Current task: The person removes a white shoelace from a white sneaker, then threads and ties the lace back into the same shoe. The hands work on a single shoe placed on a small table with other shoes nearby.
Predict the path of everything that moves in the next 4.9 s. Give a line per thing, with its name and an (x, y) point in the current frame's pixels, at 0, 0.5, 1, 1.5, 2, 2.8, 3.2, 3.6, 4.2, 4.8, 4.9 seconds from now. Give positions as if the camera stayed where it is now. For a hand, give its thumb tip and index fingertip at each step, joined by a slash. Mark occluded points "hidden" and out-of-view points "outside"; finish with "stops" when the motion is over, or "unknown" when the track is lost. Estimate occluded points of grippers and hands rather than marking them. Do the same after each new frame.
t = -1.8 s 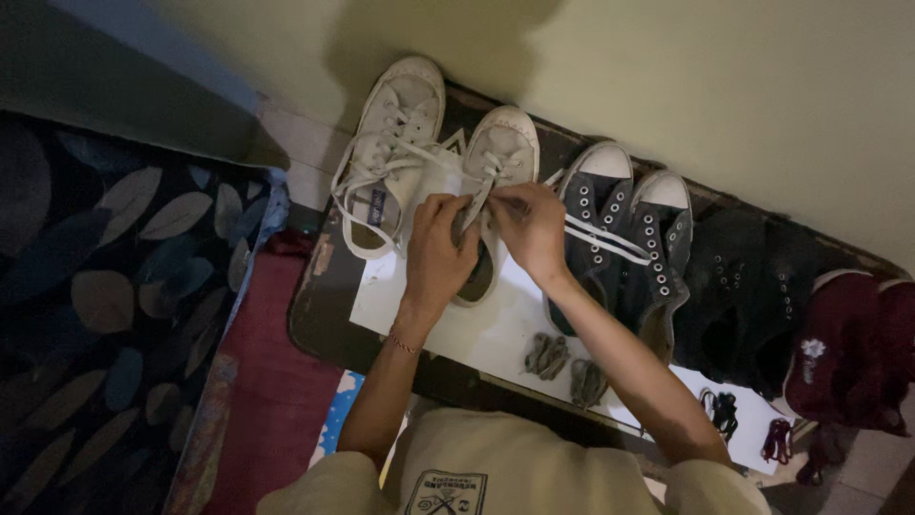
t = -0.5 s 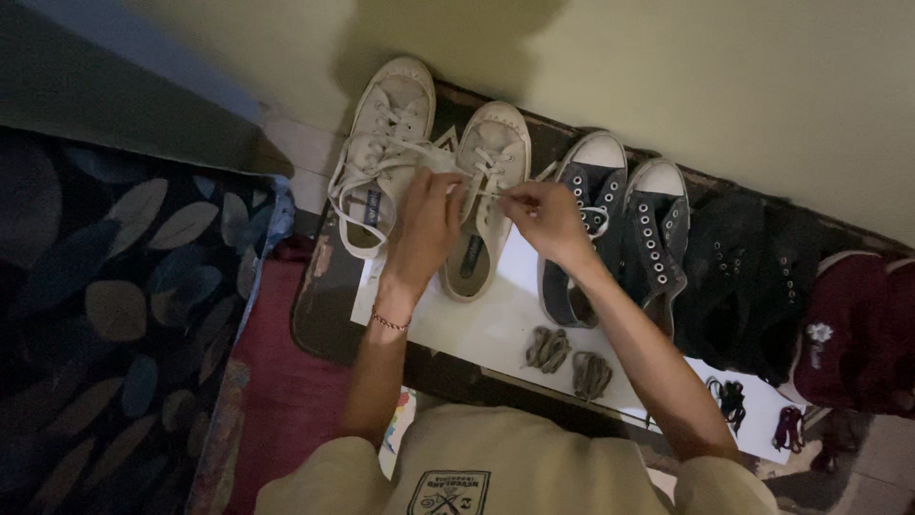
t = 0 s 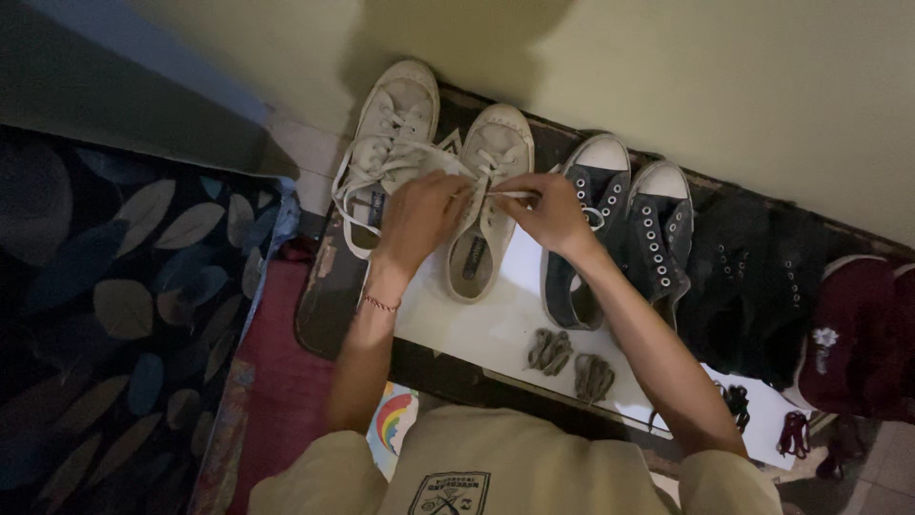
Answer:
left hand: (467, 192)/(468, 182) (443, 179)/(460, 182) (457, 187)/(435, 163) (457, 199)/(468, 179) (463, 196)/(468, 179) (461, 191)/(458, 189) (430, 178)/(433, 189) (394, 165)/(408, 187) (361, 185)/(368, 197) (419, 206)/(390, 204) (425, 215)/(409, 197)
right hand: (501, 199)/(500, 189) (500, 190)/(500, 198) (503, 197)/(499, 202) (501, 198)/(495, 180) (483, 201)/(485, 188) (482, 197)/(483, 195) (502, 197)/(498, 190) (506, 193)/(505, 194) (510, 194)/(503, 165) (506, 192)/(497, 182) (503, 191)/(499, 181)

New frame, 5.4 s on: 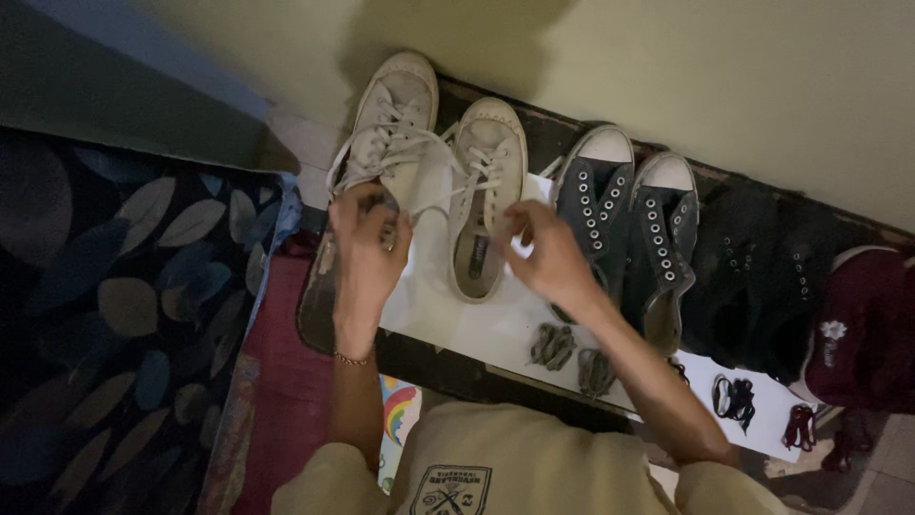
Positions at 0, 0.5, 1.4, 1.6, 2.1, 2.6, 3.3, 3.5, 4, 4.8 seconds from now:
white shoelace: (473, 180) (486, 179) (482, 178) (479, 179) (477, 175) (476, 178) (474, 176) (466, 178) (432, 186) (430, 213)
left hand: (405, 219)/(394, 222) (449, 215)/(441, 186) (449, 195)/(451, 191) (447, 194)/(450, 193) (455, 179)/(455, 166) (461, 219)/(447, 163) (454, 183)/(447, 149) (430, 157)/(438, 134) (416, 124)/(439, 113) (414, 116)/(431, 100)
right hand: (497, 239)/(507, 214) (502, 257)/(513, 223) (501, 254)/(511, 223) (497, 255)/(509, 225) (500, 256)/(510, 226) (499, 245)/(516, 200) (497, 247)/(513, 208) (485, 229)/(503, 201) (440, 217)/(442, 210) (418, 255)/(418, 252)

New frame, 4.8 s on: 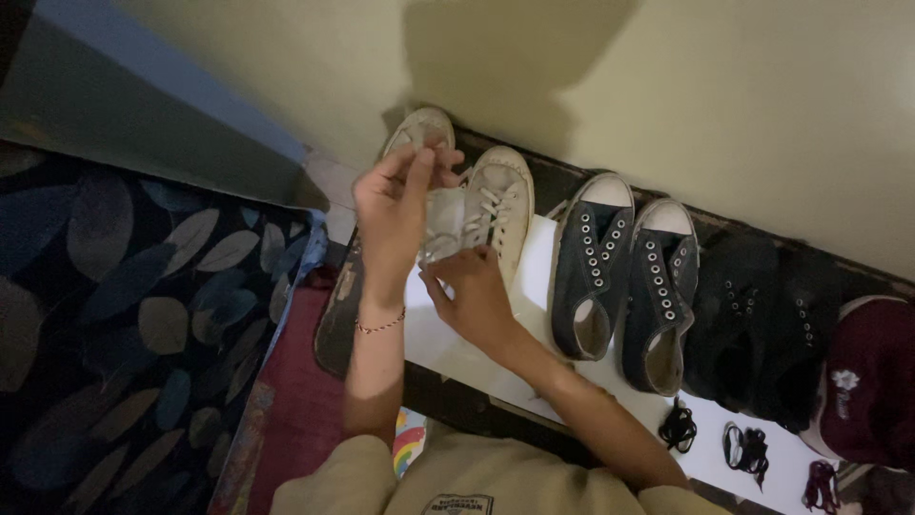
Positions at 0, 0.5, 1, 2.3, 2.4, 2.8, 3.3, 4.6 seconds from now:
white shoelace: (440, 237) (428, 234) (491, 208) (502, 203) (502, 202) (509, 214) stops
left hand: (429, 152)/(445, 139) (400, 137)/(406, 114) (478, 221)/(475, 212) (498, 227)/(491, 219) (497, 228)/(489, 220) (495, 260)/(492, 213) (470, 256)/(466, 215) (473, 257)/(461, 211)
right hand: (428, 277)/(428, 274) (435, 309)/(438, 277) (506, 262)/(515, 237) (520, 232)/(517, 223) (516, 231)/(514, 223) (560, 227)/(557, 227) (558, 243)/(557, 229) (576, 236)/(576, 236)

